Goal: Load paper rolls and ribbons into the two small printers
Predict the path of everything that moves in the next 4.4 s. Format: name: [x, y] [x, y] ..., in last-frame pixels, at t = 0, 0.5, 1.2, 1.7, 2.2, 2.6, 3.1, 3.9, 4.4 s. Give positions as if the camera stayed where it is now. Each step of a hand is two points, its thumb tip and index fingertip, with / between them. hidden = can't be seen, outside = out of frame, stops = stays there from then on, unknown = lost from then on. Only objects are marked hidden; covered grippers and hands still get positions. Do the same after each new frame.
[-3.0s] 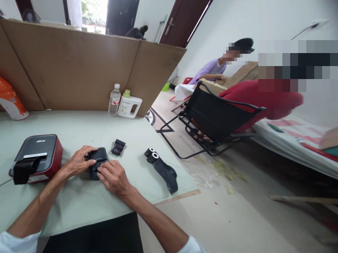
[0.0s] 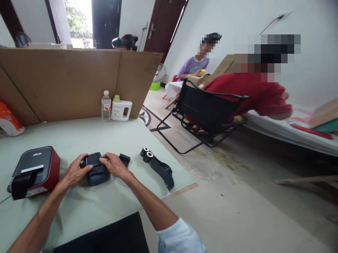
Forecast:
small dark blue printer: [96, 169] [95, 166] [110, 143] stops
small black ribbon cartridge: [125, 160] [125, 160] [125, 160] [125, 160] [125, 160] [125, 160] [125, 166] stops
left hand: [92, 164]/[89, 154] [91, 162]/[88, 151] [108, 139]/[106, 132] [108, 140]/[106, 132] [108, 138]/[104, 132] [103, 140]/[102, 133] [100, 175]/[106, 172] [41, 188]/[15, 170] [44, 193]/[14, 175]
right hand: [99, 159]/[100, 161] [98, 155]/[99, 157] [113, 135]/[114, 139] [113, 136]/[114, 139] [114, 135]/[114, 141] [118, 137]/[117, 142] [126, 161]/[122, 158] [101, 161]/[97, 160] [88, 152]/[88, 154]

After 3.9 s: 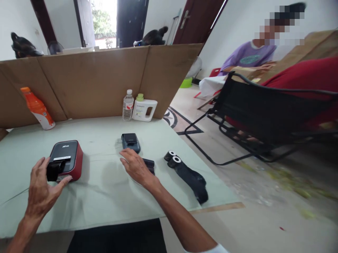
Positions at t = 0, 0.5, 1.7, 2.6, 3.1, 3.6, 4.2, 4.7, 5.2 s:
black roll with white patch: [54, 169] [54, 169] [54, 169] [47, 169] [64, 165] [64, 165] [64, 165] [57, 166] [52, 167]
left hand: [70, 174]/[51, 155] [70, 179]/[49, 160] [58, 170]/[51, 159] [52, 168]/[54, 162] unknown
right hand: [122, 158]/[117, 157] [109, 148]/[108, 150] [77, 173]/[75, 156] [73, 182]/[72, 165] [98, 185]/[97, 174] [151, 189]/[145, 186] [151, 194]/[144, 194] [150, 193]/[144, 193] [141, 157]/[141, 149]

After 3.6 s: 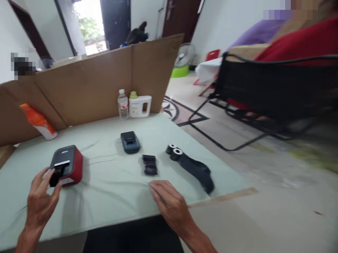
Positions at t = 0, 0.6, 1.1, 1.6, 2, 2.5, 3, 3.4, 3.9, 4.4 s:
small dark blue printer: [130, 141] [130, 141] [130, 141] [130, 141] [124, 141] [123, 145] stops
red and black printer: [67, 166] [67, 166] [67, 166] [67, 166] [67, 166] [67, 166] [60, 169] [90, 172] [99, 176] [99, 176]
black roll with white patch: [56, 176] [56, 176] [50, 178] [46, 180] [46, 180] [46, 180] [54, 176] [85, 188] [92, 193] [92, 193]
left hand: [55, 184]/[51, 171] [54, 184]/[42, 170] unknown
right hand: [147, 185]/[140, 183] [148, 190]/[142, 191] [147, 189]/[141, 190] [134, 155]/[134, 147] [130, 148]/[131, 142] [95, 169]/[95, 153] [69, 182]/[70, 155] [101, 188]/[102, 161] [131, 201]/[126, 183] [137, 202]/[130, 185]

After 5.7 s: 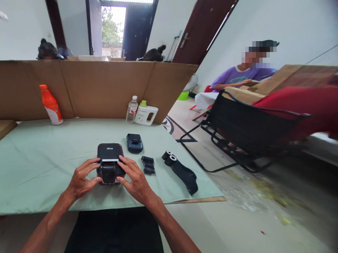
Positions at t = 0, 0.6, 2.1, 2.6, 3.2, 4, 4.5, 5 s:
black roll with white patch: [108, 173] [108, 173] [107, 163] [107, 156] [108, 143] [110, 156] [107, 171] [112, 161]
left hand: [100, 176]/[102, 167] [100, 175]/[102, 169] [100, 175]/[101, 170] [101, 174]/[101, 169] [101, 154]/[104, 143] [101, 139]/[100, 137] [102, 151]/[106, 145] [100, 158]/[105, 149]
right hand: [118, 176]/[115, 161] [115, 173]/[109, 162] [110, 158]/[109, 158] [111, 154]/[110, 157] [114, 145]/[111, 139] [117, 148]/[113, 142] [114, 169]/[108, 168] [120, 157]/[112, 157]

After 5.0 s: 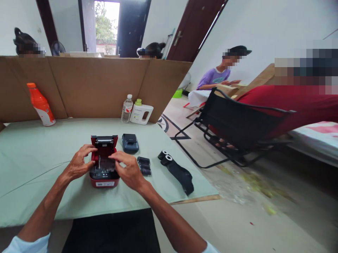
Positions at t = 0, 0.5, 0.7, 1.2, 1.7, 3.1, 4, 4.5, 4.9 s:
red and black printer: [104, 166] [104, 167] [104, 167] [105, 167] [85, 160] [106, 149] stops
black roll with white patch: [106, 165] [101, 164] [105, 164] [112, 148] [139, 137] [163, 139] [164, 144] [164, 147] hidden
left hand: [94, 161]/[99, 152] [98, 153]/[102, 155] [96, 152]/[99, 148] [101, 154]/[101, 147] [84, 149]/[83, 142] [168, 146]/[169, 141] [162, 158]/[169, 152] [151, 163]/[147, 156] [166, 158]/[170, 155]
right hand: [114, 161]/[105, 160] [110, 160]/[103, 160] [111, 157]/[102, 157] [116, 144]/[111, 146] [141, 130]/[141, 139] [197, 154]/[193, 157] [187, 180]/[180, 170] [195, 184]/[186, 173] [194, 182]/[188, 171]

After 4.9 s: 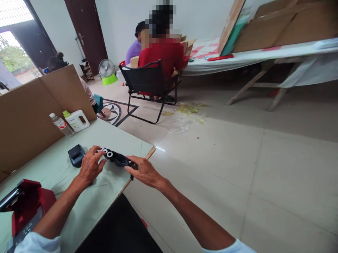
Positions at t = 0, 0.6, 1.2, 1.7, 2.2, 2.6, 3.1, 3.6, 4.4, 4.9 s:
red and black printer: [31, 209] [31, 209] [31, 209] [31, 209] [31, 209] [34, 230] [31, 233] [34, 228] [30, 222] [32, 228]
black roll with white core: [110, 156] [110, 157] [94, 172] [76, 217] [54, 229] [43, 213] [44, 213] [54, 194] [45, 207] [51, 219]
black roll with white core: [105, 152] [106, 157] [108, 163] stops
left hand: [104, 160]/[106, 155] [108, 160]/[111, 159] [89, 177]/[92, 172] [68, 229]/[70, 219] outside/[16, 246] [22, 242]/[28, 229] [17, 246]/[22, 229] [29, 248]/[28, 229] [25, 243]/[23, 227] [25, 236]/[35, 222]
right hand: [127, 166]/[121, 160] [125, 163]/[122, 158] [111, 178]/[109, 160] [80, 218]/[60, 224] [50, 234]/[38, 241] [35, 219]/[32, 222] [36, 219]/[32, 221] [45, 198]/[45, 200] [40, 207]/[33, 209] [45, 215]/[41, 224]

